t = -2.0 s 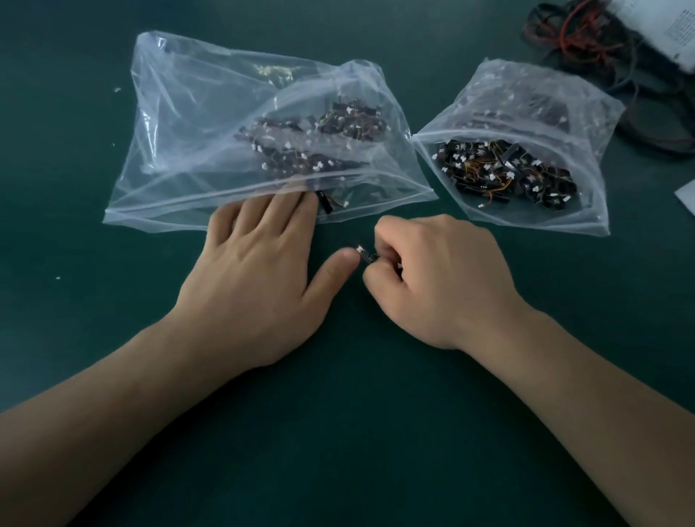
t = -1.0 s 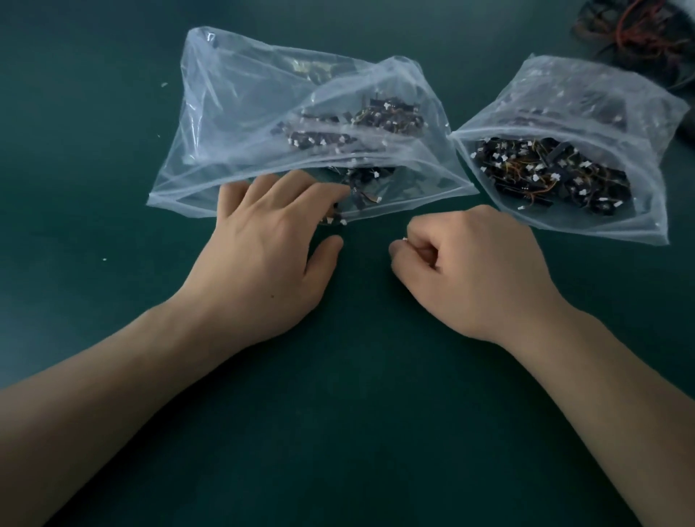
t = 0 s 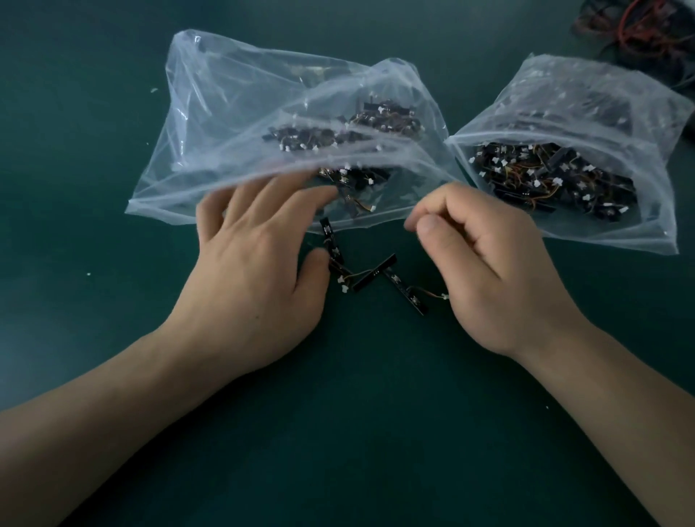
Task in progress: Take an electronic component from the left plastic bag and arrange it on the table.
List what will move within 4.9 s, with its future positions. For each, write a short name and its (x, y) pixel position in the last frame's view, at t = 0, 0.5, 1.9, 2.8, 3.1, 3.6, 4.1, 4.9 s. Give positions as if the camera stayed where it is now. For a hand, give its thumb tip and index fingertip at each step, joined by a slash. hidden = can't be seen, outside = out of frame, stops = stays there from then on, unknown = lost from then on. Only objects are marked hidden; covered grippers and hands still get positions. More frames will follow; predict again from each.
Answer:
black circuit strip with orange wires: (406, 289) hidden hidden hidden hidden hidden hidden (425, 274)
black circuit strip with orange wires: (375, 273) (410, 293) (418, 299) (421, 288) (414, 275) (413, 274) (414, 279) (401, 281)
black circuit strip with orange wires: (331, 241) (350, 284) (356, 296) (348, 283) (346, 279) (353, 274) (358, 275) (365, 285)
left hand: (314, 253)/(332, 197) (331, 273)/(346, 274) (357, 283)/(363, 278) (375, 299)/(367, 278) (369, 291)/(371, 261) (361, 287)/(371, 266) (371, 287)/(374, 274) (312, 279)/(354, 264)
right hand: (423, 217)/(415, 243) (431, 253)/(399, 268) (408, 276)/(407, 263) (417, 259)/(402, 260) (412, 248)/(401, 246) (412, 264)/(404, 256) (414, 263)/(409, 256) (430, 236)/(414, 237)

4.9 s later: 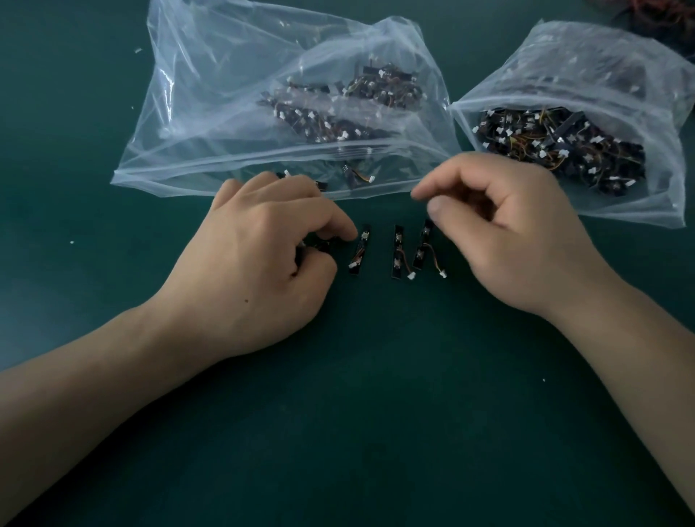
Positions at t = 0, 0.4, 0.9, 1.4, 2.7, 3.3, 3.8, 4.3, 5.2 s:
black circuit strip with orange wires: hidden hidden hidden hidden (375, 227) (370, 254) (382, 254) (353, 235) (334, 248)
left hand: (306, 249)/(350, 235) (308, 242)/(347, 237) (310, 238)/(353, 226) (332, 237)/(357, 212) (339, 224)/(366, 204) (355, 227)/(364, 220) unknown
right hand: (429, 207)/(413, 207) (426, 239)/(418, 231) (427, 244)/(412, 231) (431, 218)/(411, 215) (412, 213)/(402, 202) (379, 262)/(384, 214) (372, 278)/(377, 206) (395, 218)/(397, 157) (417, 235)/(408, 211)

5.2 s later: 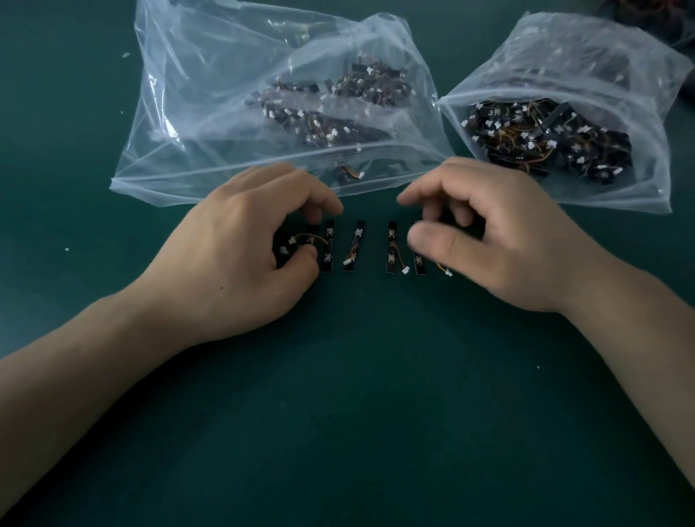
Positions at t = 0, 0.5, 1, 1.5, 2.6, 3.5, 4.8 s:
large clear zip bag of components: (277, 99) (277, 99) (277, 99) (277, 99) (277, 99) (277, 99) (292, 65)
left hand: (304, 248)/(335, 211) (300, 240)/(322, 212) (291, 267)/(318, 220) (282, 268)/(319, 210) (321, 270)/(325, 222) (323, 261)/(331, 205) (320, 138)/(339, 110)
right hand: (409, 230)/(400, 206) (384, 288)/(374, 218) (379, 295)/(370, 219) (384, 283)/(372, 212) (382, 279)/(372, 213) (394, 266)/(383, 207) (428, 140)/(407, 117)

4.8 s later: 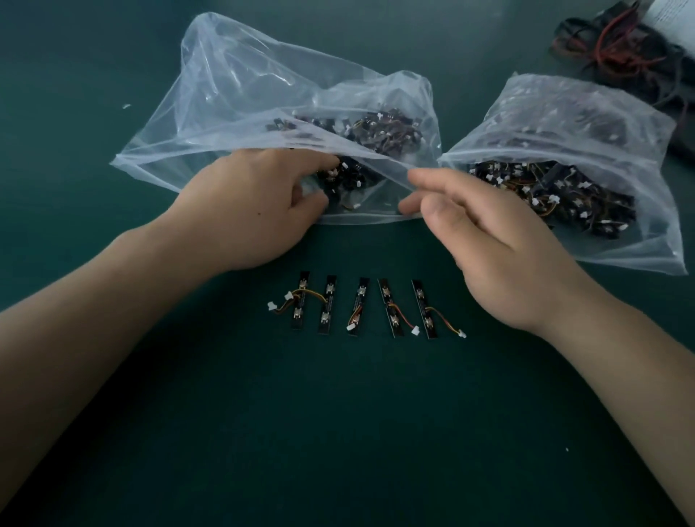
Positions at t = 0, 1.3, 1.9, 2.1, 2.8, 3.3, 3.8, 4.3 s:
black circuit strip with orange wires: hidden (366, 203) (405, 212) (399, 215) (394, 219) (393, 222) stops
left hand: (320, 190)/(339, 162) (326, 189)/(326, 202) (297, 186)/(294, 195) (301, 186)/(301, 189) (305, 172)/(317, 175) (271, 142)/(312, 134) (298, 210)/(321, 193) (300, 185)/(301, 175)
right hand: (433, 198)/(409, 172) (382, 209)/(389, 236) (384, 201)/(428, 237) (377, 204)/(431, 230) (373, 202)/(418, 237) (371, 204)/(412, 237) (374, 208)/(407, 240) (375, 210)/(399, 242)

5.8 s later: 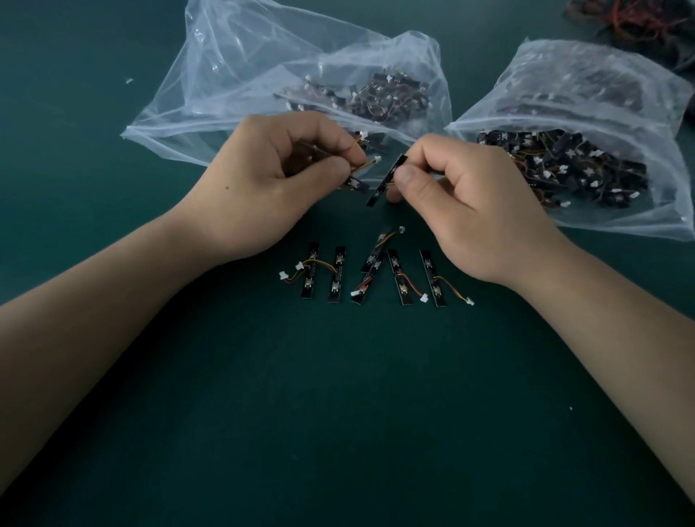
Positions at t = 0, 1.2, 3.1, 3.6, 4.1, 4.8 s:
black circuit strip with orange wires: (388, 180) hidden (427, 340) (435, 347) (439, 345) (449, 339)
black circuit strip with orange wires: (347, 178) (310, 263) stops
black circuit strip with orange wires: hidden (290, 187) (343, 373) (373, 367) (407, 361) (412, 347)
left hand: (344, 166)/(360, 165) (344, 219)/(337, 227) (356, 347)/(364, 346) unknown
right hand: (398, 169)/(397, 193) (412, 180)/(450, 185) (427, 360)/(439, 333) (436, 371)/(465, 322) (428, 378)/(440, 341) (442, 386)/(441, 334)

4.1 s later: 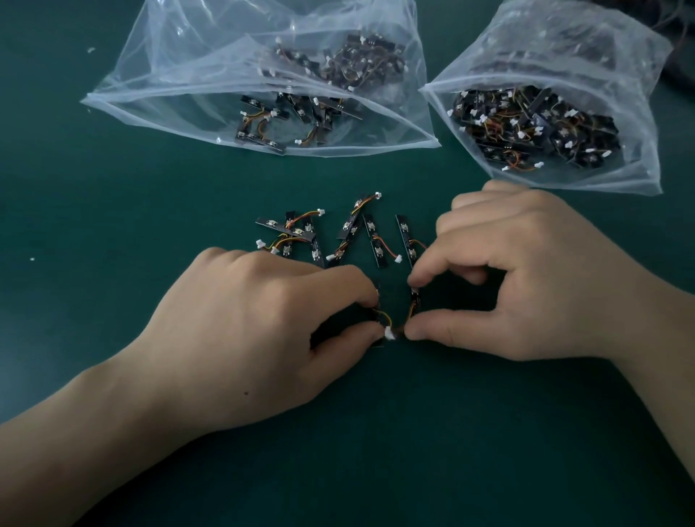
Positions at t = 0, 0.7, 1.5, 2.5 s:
black circuit strip with orange wires: (414, 304) (424, 298) (428, 293) (431, 296)
black circuit strip with orange wires: (379, 317) (387, 305) (392, 303) (394, 300)
left hand: (390, 311)/(387, 303) (385, 315)/(375, 304) (389, 323)/(381, 303) (312, 231)/(304, 241)
right hand: (400, 333)/(414, 301) (414, 340)/(415, 293) (417, 318)/(424, 283) (408, 183)/(381, 200)

